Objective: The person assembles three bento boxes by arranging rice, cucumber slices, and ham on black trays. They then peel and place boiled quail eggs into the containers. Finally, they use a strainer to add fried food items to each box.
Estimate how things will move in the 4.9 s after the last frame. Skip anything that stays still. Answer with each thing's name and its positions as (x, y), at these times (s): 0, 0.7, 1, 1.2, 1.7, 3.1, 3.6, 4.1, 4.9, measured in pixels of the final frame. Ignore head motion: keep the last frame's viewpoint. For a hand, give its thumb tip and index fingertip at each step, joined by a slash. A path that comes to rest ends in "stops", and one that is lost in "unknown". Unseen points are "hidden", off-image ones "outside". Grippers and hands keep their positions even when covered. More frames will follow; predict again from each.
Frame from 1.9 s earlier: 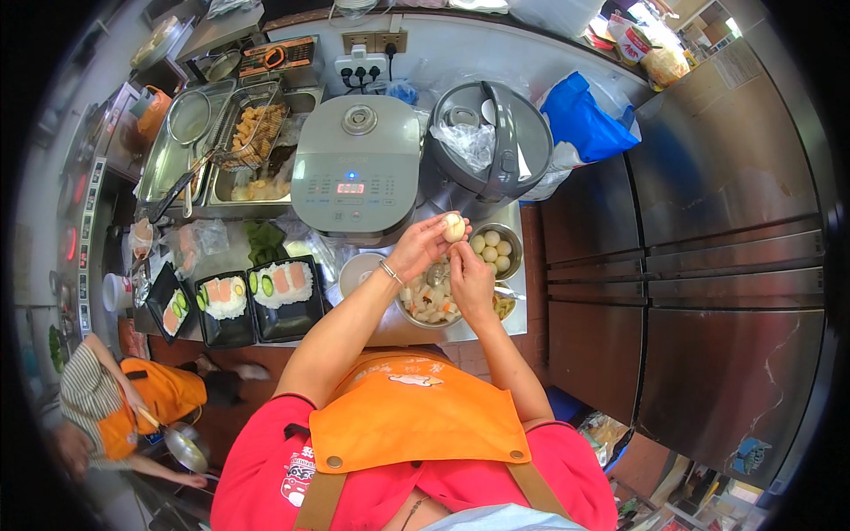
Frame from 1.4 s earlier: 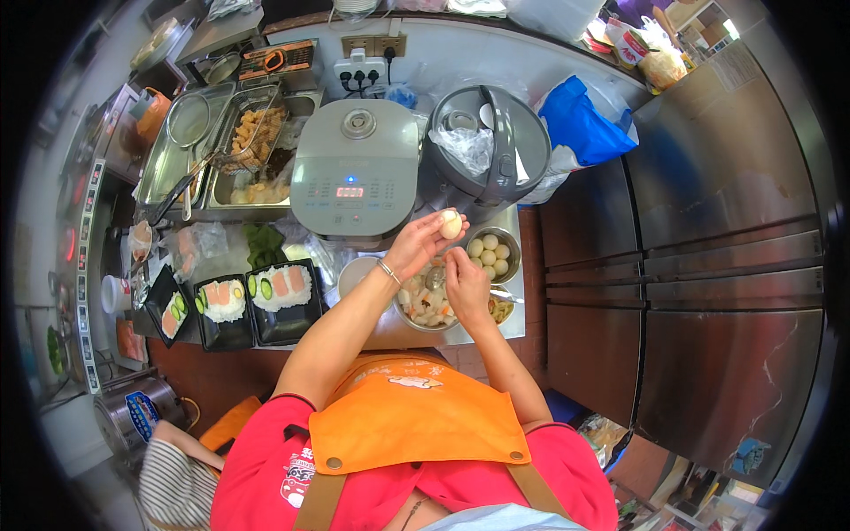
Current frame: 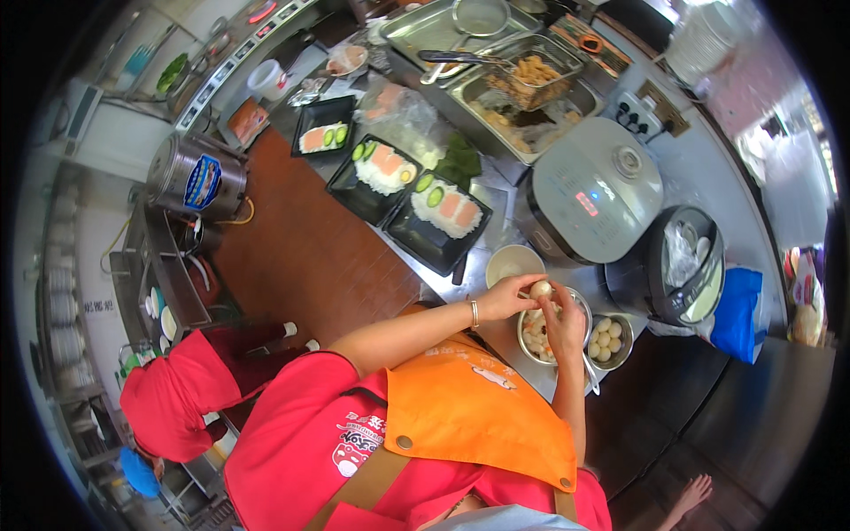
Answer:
boiled egg half: (539, 289) (437, 213) (369, 164) (358, 152) (326, 164) (295, 148) stops
boiled egg half: (543, 291) (453, 221) (387, 170) (380, 161) (380, 157) (492, 240) (492, 240) (471, 287) (430, 284)
black bento tray with rice and ham slices: (376, 178) (376, 178) (376, 178) (376, 178) (376, 178) (376, 178) (386, 196) (403, 181) (402, 188)
black bento tray with rice and ham slices: (438, 223) (438, 223) (438, 223) (438, 223) (438, 223) (438, 223) (442, 233) (435, 254) (448, 237)
left hand: (538, 304)/(546, 276) (438, 227)/(454, 205) (371, 173)/(379, 149) (358, 165)/(366, 140) (334, 168)/(337, 155) (366, 155)/(375, 145) (408, 167)/(413, 168) (400, 146)/(398, 142) (371, 188)/(373, 190)
right hand: (543, 299)/(553, 285) (437, 214)/(451, 202) (375, 165)/(384, 160) (364, 154)/(373, 148) (356, 158)/(371, 147) (476, 254)/(490, 258) (463, 278)/(471, 281) (427, 296)/(428, 301) (415, 245)/(407, 247)

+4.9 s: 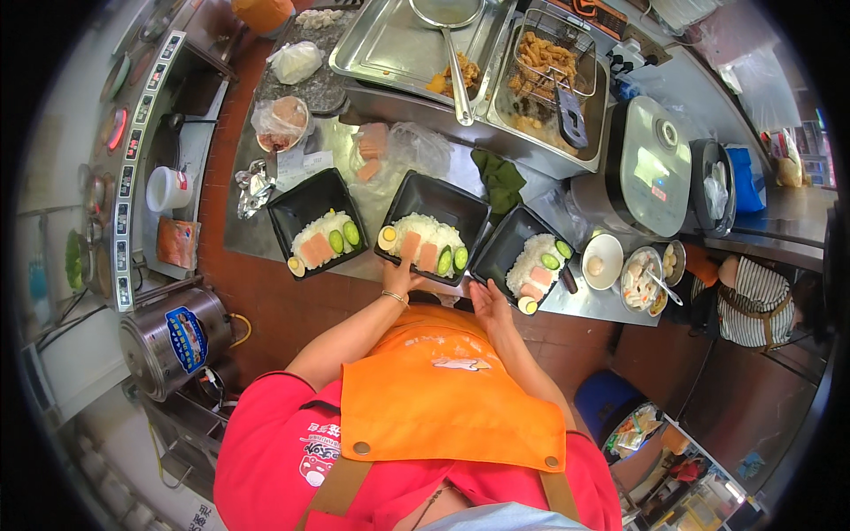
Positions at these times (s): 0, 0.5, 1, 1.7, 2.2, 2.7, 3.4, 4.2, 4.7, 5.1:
boiled egg half: (296, 265) (296, 265) (296, 265) (296, 265) (296, 265) (301, 268) (350, 250) (366, 188) stops
boiled egg half: (527, 305) (527, 304) (530, 304) (564, 266) (562, 254) (559, 239) stops
black bento tray with one ham portion: (317, 223) (317, 223) (317, 223) (317, 223) (317, 223) (319, 224) (307, 228) (333, 216) stops
black bento tray with rice and ham slices: (433, 228) (424, 226) (419, 222) (416, 232) (427, 222) stops
wire fry basket with black handle: (552, 56) (552, 56) (552, 56) (552, 56) (552, 56) (552, 56) (552, 56) (553, 58) outside outside
round metal mesh strainer: (445, 9) (445, 9) (445, 9) (445, 9) (445, 9) (445, 9) (445, 9) (445, 9) (445, 9) outside
left hand: (408, 251)/(404, 249) (392, 237)/(387, 234) (383, 226)/(380, 230) (422, 200)/(442, 186) (377, 211)/(384, 195) (297, 203)/(297, 186) (293, 265)/(287, 260) (344, 270)/(344, 275) (392, 179)/(396, 169) (398, 71)/(406, 80)
right hand: (489, 279)/(478, 283) (499, 304)/(486, 311) (503, 293)/(492, 297) (544, 292)/(544, 293) (546, 221)/(543, 222) (436, 231)/(434, 235) (449, 114)/(465, 95) (607, 46)/(586, 44) (586, 71)/(576, 63) (530, 87)/(523, 76)

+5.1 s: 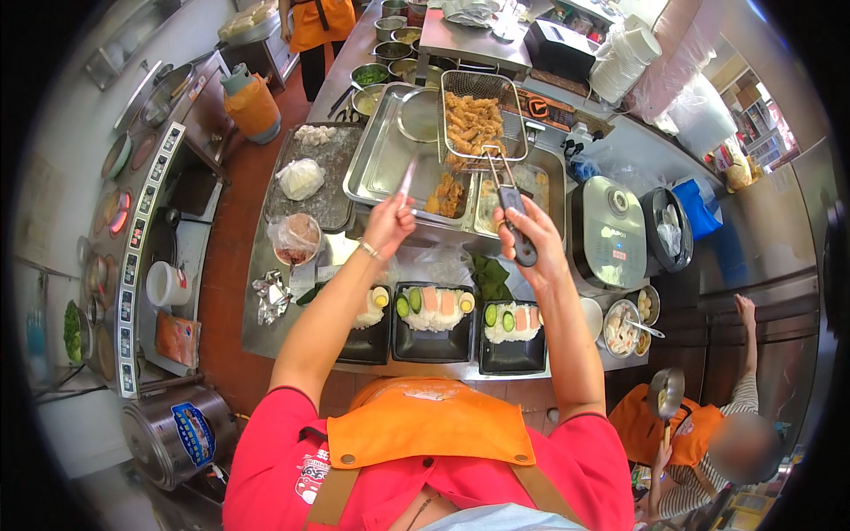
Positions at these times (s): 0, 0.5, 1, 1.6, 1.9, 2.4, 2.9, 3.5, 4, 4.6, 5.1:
wire fry basket with black handle: (481, 119) (421, 128) (422, 123) (421, 127) stops
round metal mesh strainer: (424, 117) (414, 52) (481, 87) (531, 213) (503, 214) (509, 195) (530, 158) (539, 179) (465, 100) (509, 100) (528, 206)
left hand: (401, 195)/(408, 203) (355, 176)/(364, 188) (408, 177)/(418, 174) (397, 184)/(416, 190) (385, 194)/(409, 199) (377, 198)/(401, 202) (367, 209)/(387, 214) (388, 205)/(410, 208) (411, 203)/(418, 196) (400, 206)/(410, 195) (386, 211)/(399, 201)
right hand: (510, 210)/(504, 200) (405, 185)/(407, 185) (450, 158)/(447, 160) (579, 250)/(579, 253) (561, 251)/(562, 260) (550, 257)/(541, 261) (559, 241)/(549, 242) (565, 245)/(555, 245) (505, 190)/(500, 183) (526, 202)/(527, 188) (561, 256)/(561, 257)

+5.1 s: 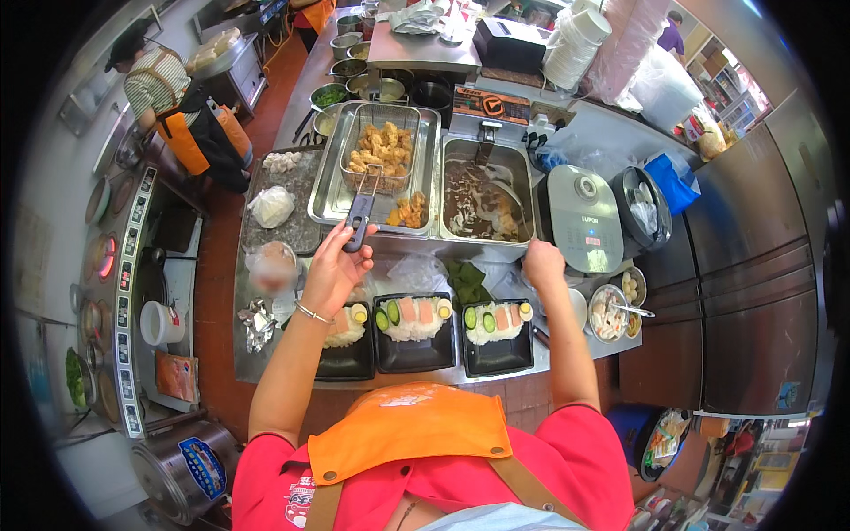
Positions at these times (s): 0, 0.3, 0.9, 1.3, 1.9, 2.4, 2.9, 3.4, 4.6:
round metal mesh strainer: (498, 206) (487, 215) (503, 157) (503, 194) (443, 109) (433, 99) (486, 200) (483, 191) (483, 191)
left hand: (348, 230)/(360, 219) (349, 235)/(363, 224) (327, 246)/(346, 235) (334, 243)/(354, 240) (352, 244)/(367, 237) (350, 243)/(368, 239) (396, 301)/(413, 294) (367, 331)/(376, 322) (364, 338)/(369, 334)
right hand: (535, 252)/(536, 252) (542, 252)/(539, 260) (548, 240)/(540, 239) (538, 272)/(530, 270) (488, 215)/(483, 203) (463, 195)/(457, 188) (505, 257)/(501, 257) (506, 131)/(512, 142) (483, 181)/(480, 176)

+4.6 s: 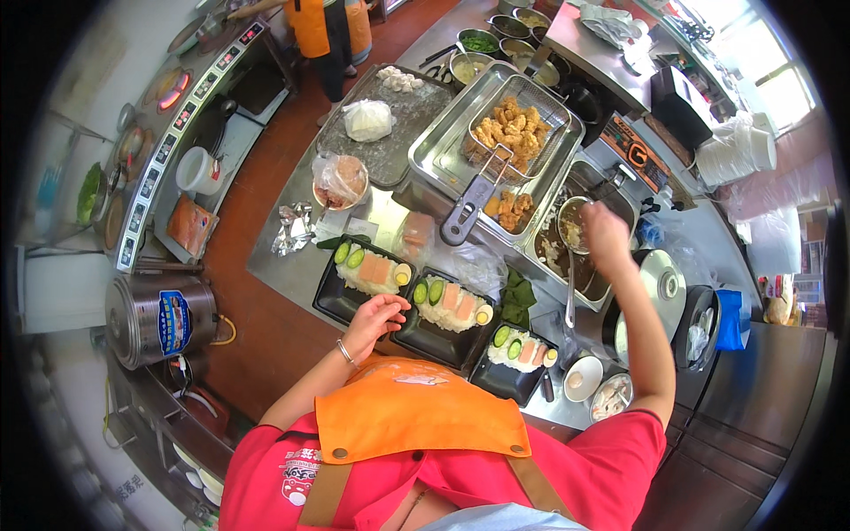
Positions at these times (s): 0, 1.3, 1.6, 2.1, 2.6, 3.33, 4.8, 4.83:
left hand: (396, 305)/(402, 303) (413, 216)/(453, 229) (394, 231)/(429, 243) (397, 248)/(428, 257) (381, 253)/(409, 258) (308, 290)/(306, 277) (387, 252)/(388, 251) (386, 252)/(387, 250)
right hand: (590, 221)/(590, 214) (529, 197)/(532, 189) (578, 221)/(595, 217) (518, 216)/(519, 201) (528, 216)/(534, 204) (525, 300)/(524, 297) (377, 330)/(372, 332) (378, 329)/(373, 331)

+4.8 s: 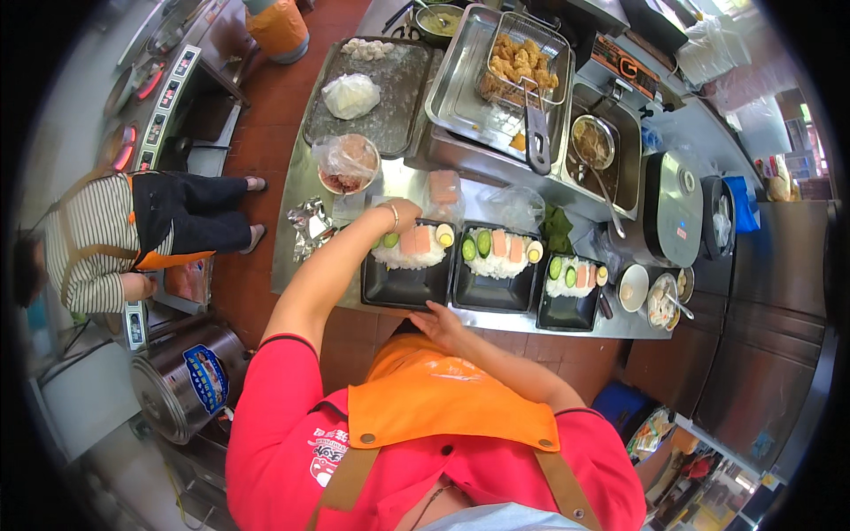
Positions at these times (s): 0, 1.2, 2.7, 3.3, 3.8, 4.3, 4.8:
boiled egg half: (445, 236) (323, 174) (386, 60) (352, 104) (331, 236) (363, 230) (362, 231)
black bento tray with one ham portion: (408, 264) (381, 217) (444, 87) (414, 132) (377, 265) (389, 270) (387, 272)
wire fry basket with black handle: (525, 64) (537, 56) (531, 33) (546, 38) (562, 75) (573, 98) (582, 93)
left hand: (412, 222)/(411, 220) (300, 199)/(360, 193) (381, 77)/(423, 75) (343, 125)/(389, 120) (321, 251)/(352, 250) (346, 241)/(367, 252) (472, 226)/(485, 220)
right hand: (429, 301)/(422, 306) (557, 81)/(535, 80) (503, 167)/(505, 164) (532, 162)/(521, 163) (559, 191)/(548, 189) (564, 217)/(554, 214) (572, 220)/(559, 217)

